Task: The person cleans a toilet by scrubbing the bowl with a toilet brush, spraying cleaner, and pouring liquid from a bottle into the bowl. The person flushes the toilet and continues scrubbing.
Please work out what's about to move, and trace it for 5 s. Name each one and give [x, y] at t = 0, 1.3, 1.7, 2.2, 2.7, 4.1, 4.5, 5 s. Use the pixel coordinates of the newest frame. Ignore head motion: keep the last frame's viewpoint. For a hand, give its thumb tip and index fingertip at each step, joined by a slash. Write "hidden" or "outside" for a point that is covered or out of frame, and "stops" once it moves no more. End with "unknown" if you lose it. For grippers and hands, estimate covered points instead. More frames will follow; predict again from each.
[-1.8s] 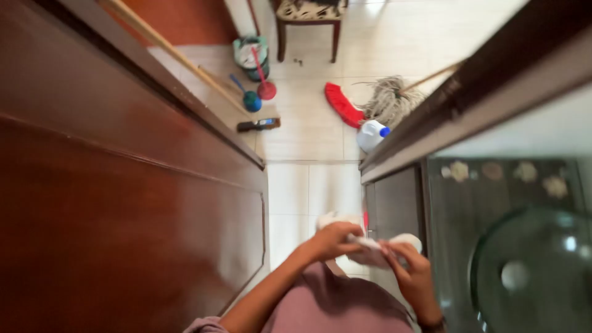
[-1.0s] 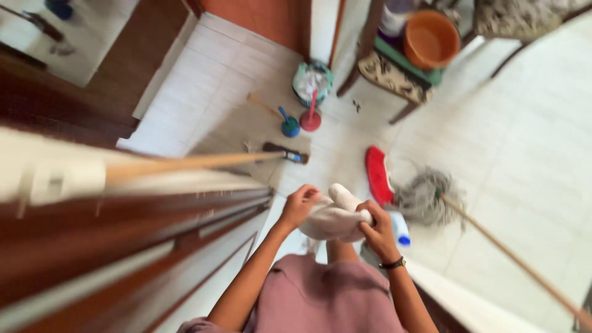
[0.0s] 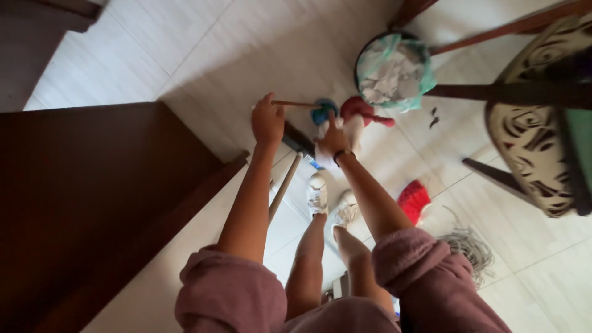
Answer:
white cloth: [340, 141] [431, 268] [420, 303] [392, 313] [411, 320] outside outside outside
blue toilet brush with green bristles: [325, 115] [442, 248] [444, 298] [408, 309] [428, 312] outside outside outside
wooden stick: [291, 104] [317, 162] [333, 199] [309, 167] [291, 153] [301, 214] [301, 214] hidden
left hand: [284, 107]/[274, 96] [298, 192]/[302, 201] [313, 231]/[319, 234] [296, 211]/[297, 213] [283, 179]/[278, 181] outside outside outside
right hand: [315, 138]/[331, 112] [461, 285]/[470, 280] outside outside outside outside outside outside

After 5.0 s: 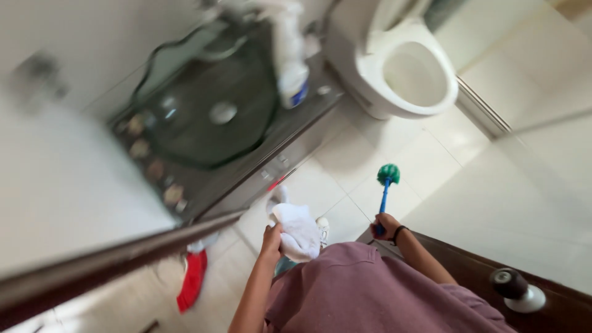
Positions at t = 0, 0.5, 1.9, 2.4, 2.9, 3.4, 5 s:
white cloth: [296, 229] [343, 153] [378, 2] [378, 2] [378, 2] [378, 2] [363, 69]
blue toilet brush with green bristles: [385, 194] [451, 145] [416, 106] [404, 77] [411, 82] [389, 73] [445, 96]
left hand: [284, 228]/[278, 226] [342, 132]/[331, 140] outside outside outside outside [374, 66]/[357, 76]
right hand: [376, 219]/[375, 222] [426, 180]/[418, 190] [425, 115]/[427, 122] [416, 88]/[410, 87] [417, 95]/[413, 91] [391, 85]/[389, 84] [463, 99]/[456, 102]

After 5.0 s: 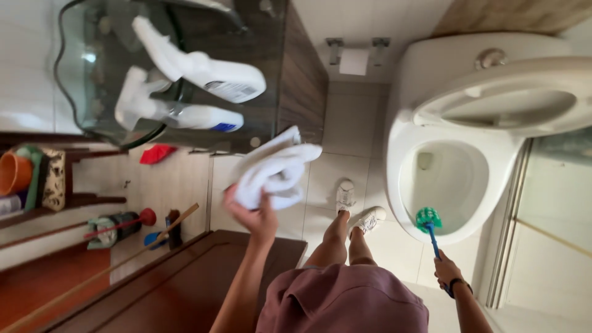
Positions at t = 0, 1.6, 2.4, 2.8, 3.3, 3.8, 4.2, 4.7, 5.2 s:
white cloth: [274, 172] [480, 27] [437, 58] [437, 58] [437, 58] [437, 58] [437, 58] [437, 58] hidden
blue toilet brush with green bristles: [432, 236] [422, 222] [417, 215] [424, 221] [441, 239] [486, 224] [486, 224] [458, 201] [412, 173]
white spray bottle: [204, 68] [204, 68] [210, 61] [322, 140] [388, 222] [427, 243] [439, 235] [437, 234] [422, 248]
left hand: [261, 189]/[238, 181] [477, 52]/[472, 9] [212, 45]/[199, 54] [326, 117]/[308, 84] [415, 211]/[403, 209] [434, 214]/[424, 218] [437, 205]/[432, 217] [432, 204]/[426, 215] [416, 225]/[414, 230]
right hand: [438, 258]/[433, 252] [433, 237]/[424, 237] [421, 231]/[418, 233] [422, 246]/[426, 242] [445, 264]/[446, 258] [508, 253]/[501, 244] [516, 255]/[507, 246] [484, 221]/[476, 214] [425, 199]/[420, 188]

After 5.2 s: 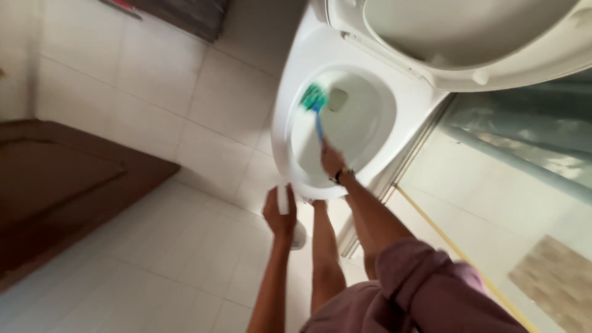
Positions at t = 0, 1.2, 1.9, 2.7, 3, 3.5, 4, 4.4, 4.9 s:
blue toilet brush with green bristles: [319, 122] [323, 135] [329, 130] [367, 117] [363, 125] [369, 138] [358, 165] [346, 168] [320, 166]
white spray bottle: [290, 217] [294, 236] [298, 240] [338, 220] [339, 215] [339, 215] [341, 234] [301, 254] [282, 272]
left hand: [294, 187]/[290, 192] [297, 209]/[295, 208] [299, 212]/[297, 214] [332, 183]/[332, 200] [336, 182]/[335, 196] [341, 180]/[338, 194] [348, 209]/[341, 209] [301, 231]/[299, 233] [272, 248]/[270, 249]
right hand: [323, 158]/[323, 143] [340, 165]/[338, 149] [346, 157]/[339, 146] [394, 125]/[382, 119] [394, 132]/[385, 125] [402, 143]/[391, 137] [371, 176]/[362, 171] [358, 187]/[350, 173] [329, 184]/[325, 173]

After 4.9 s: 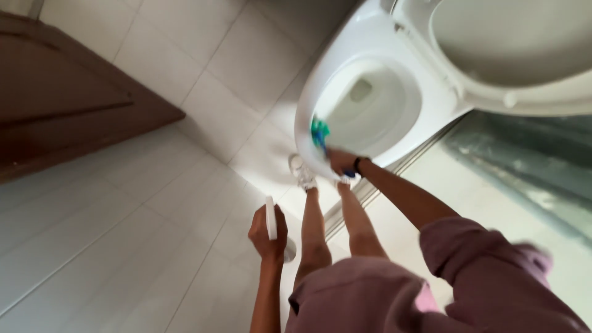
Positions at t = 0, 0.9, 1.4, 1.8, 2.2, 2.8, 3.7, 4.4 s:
blue toilet brush with green bristles: [326, 148] [335, 176] [386, 147] [347, 159] [353, 156] [368, 167] [337, 126] [324, 109]
white spray bottle: [278, 231] [250, 238] [258, 225] [259, 225] [262, 218] [259, 214] [255, 208] [269, 139]
left hand: [275, 207]/[272, 208] [252, 211]/[249, 211] [262, 202]/[258, 202] [264, 202]/[260, 202] [268, 193]/[264, 191] [268, 188]/[263, 188] [263, 176]/[260, 176] [294, 117]/[289, 111]
right hand: [330, 166]/[327, 155] [337, 203]/[338, 176] [385, 186]/[388, 175] [364, 178]/[360, 166] [367, 176]/[354, 167] [383, 184]/[384, 180] [321, 158]/[330, 141] [304, 129]/[322, 117]

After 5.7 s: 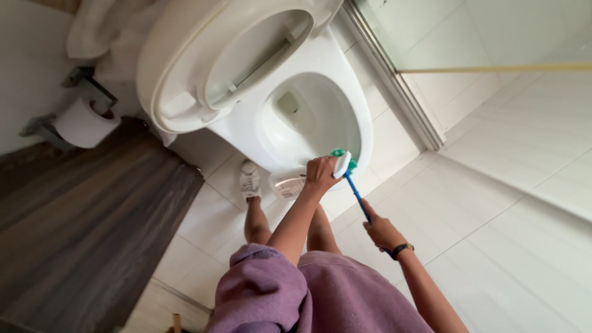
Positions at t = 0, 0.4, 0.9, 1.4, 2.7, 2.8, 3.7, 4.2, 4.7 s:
blue toilet brush with green bristles: [354, 189] [341, 196] [312, 110] [329, 140] [351, 143] [356, 130] [334, 132] [327, 116] [336, 124]
white spray bottle: [310, 179] [285, 164] [249, 211] [225, 224] [217, 235] [222, 232] [211, 252] [210, 254] [206, 251]
left hand: [339, 169]/[333, 163] [313, 155]/[313, 146] [261, 195]/[261, 194] [232, 211]/[231, 201] [228, 220]/[227, 211] [232, 219]/[231, 210] [224, 231]/[222, 222] [221, 236]/[218, 224] [219, 236]/[216, 227]
right hand: [367, 223]/[363, 204] [341, 222]/[346, 205] [316, 121]/[312, 123] [324, 155]/[316, 154] [364, 144]/[355, 139] [366, 137]/[358, 134] [339, 130]/[337, 131] [336, 116]/[331, 115] [332, 129]/[329, 124]

